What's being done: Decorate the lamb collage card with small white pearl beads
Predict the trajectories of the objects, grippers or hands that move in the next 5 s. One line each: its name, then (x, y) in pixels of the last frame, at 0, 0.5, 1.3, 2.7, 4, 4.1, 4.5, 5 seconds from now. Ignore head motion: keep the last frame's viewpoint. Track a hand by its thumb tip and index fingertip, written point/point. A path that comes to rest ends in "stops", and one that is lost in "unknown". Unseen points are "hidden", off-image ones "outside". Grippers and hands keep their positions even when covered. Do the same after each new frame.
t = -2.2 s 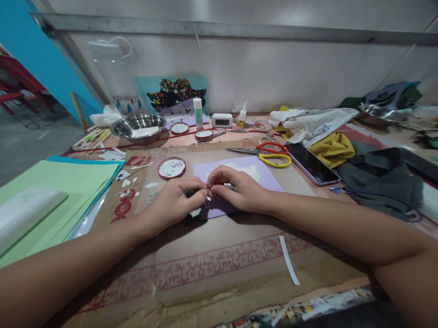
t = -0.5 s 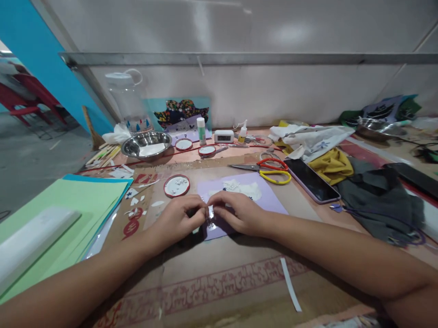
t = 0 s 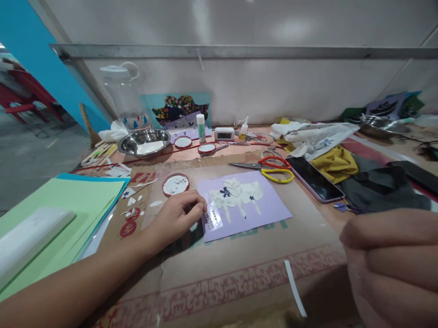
left hand: (203, 205)/(203, 217) (203, 201)/(204, 211) (205, 189)/(206, 198) (205, 193)/(203, 205) (208, 194)/(210, 202) (206, 194)/(207, 204) (205, 195)/(207, 204) (208, 193)/(208, 197)

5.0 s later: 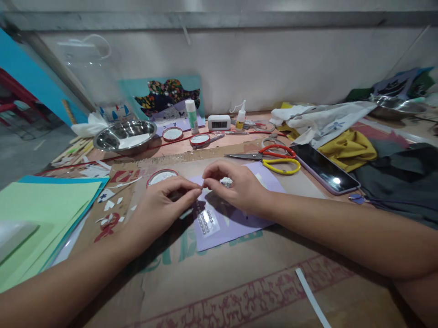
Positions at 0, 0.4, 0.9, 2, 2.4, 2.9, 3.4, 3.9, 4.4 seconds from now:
clear sheet of pearl bead stickers: (206, 220) (206, 220) (206, 220) (196, 221) stops
left hand: (200, 190)/(200, 194) (159, 159)/(148, 185) (128, 154)/(122, 157) (201, 213)/(202, 197) (197, 205)/(202, 194) stops
right hand: (207, 181)/(205, 180) (207, 180)/(206, 181) (206, 182)/(203, 183) (204, 202)/(201, 204) (199, 206)/(198, 208) (198, 209)/(198, 211) (203, 207)/(201, 213) (216, 206)/(213, 211) (216, 212)/(214, 216)

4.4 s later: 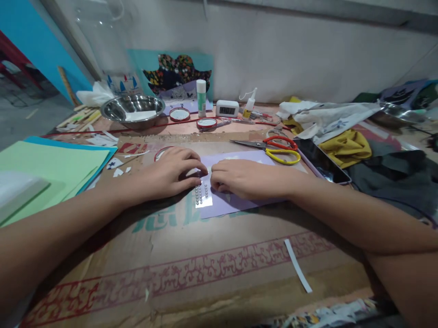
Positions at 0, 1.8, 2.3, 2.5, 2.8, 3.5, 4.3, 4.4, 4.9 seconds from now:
clear sheet of pearl bead stickers: (203, 192) (207, 179) stops
red lid holding small white decorations: (163, 153) (163, 153) (163, 153) (170, 158) (172, 158) (179, 158) stops
left hand: (202, 180)/(206, 173) (154, 146)/(158, 152) (145, 160)/(152, 167) (150, 160)/(154, 165) unknown
right hand: (220, 188)/(217, 191) (203, 214)/(216, 218) (201, 214)/(215, 218) (200, 214)/(215, 219) (201, 215)/(217, 219) (200, 216)/(214, 219) (200, 218)/(215, 220) stops

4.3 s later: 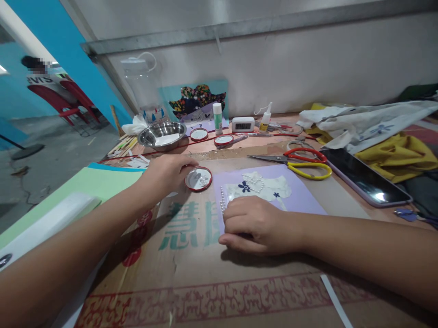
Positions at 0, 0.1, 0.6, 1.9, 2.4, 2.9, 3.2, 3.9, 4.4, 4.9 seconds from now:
left hand: (193, 166)/(197, 165) (194, 166)/(199, 164) (193, 173)/(193, 179) (224, 160)/(221, 168) (228, 172)/(230, 173) (228, 172)/(233, 173) (227, 174)/(232, 177) (228, 172)/(232, 173) (229, 173)/(231, 175) (227, 178)/(224, 182)
right hand: (220, 242)/(235, 244) (220, 242)/(235, 245) (219, 245)/(235, 245) (226, 165)/(229, 169) (230, 170)/(231, 169) (233, 167)/(229, 168) (231, 171)/(228, 170) (231, 171)/(230, 167) (231, 172)/(231, 170) (230, 175)/(228, 173)

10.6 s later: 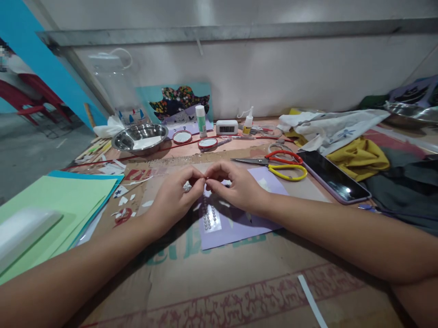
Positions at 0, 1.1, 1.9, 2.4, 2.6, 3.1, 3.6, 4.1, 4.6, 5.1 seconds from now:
left hand: (203, 179)/(204, 186) (201, 174)/(210, 174) (168, 138)/(166, 150) (171, 163)/(161, 164) (163, 158)/(150, 169) (175, 160)/(163, 165) (207, 199)/(213, 192) (208, 201)/(213, 195) (207, 202)/(212, 195) (208, 201)/(214, 192)
right hand: (207, 184)/(206, 179) (213, 173)/(211, 171) (212, 175)/(210, 173) (209, 177)/(207, 176) (211, 171)/(209, 169) (209, 189)/(205, 190) (213, 203)/(211, 206) (210, 202)/(212, 205) (212, 203)/(211, 206) (216, 202)/(213, 205)

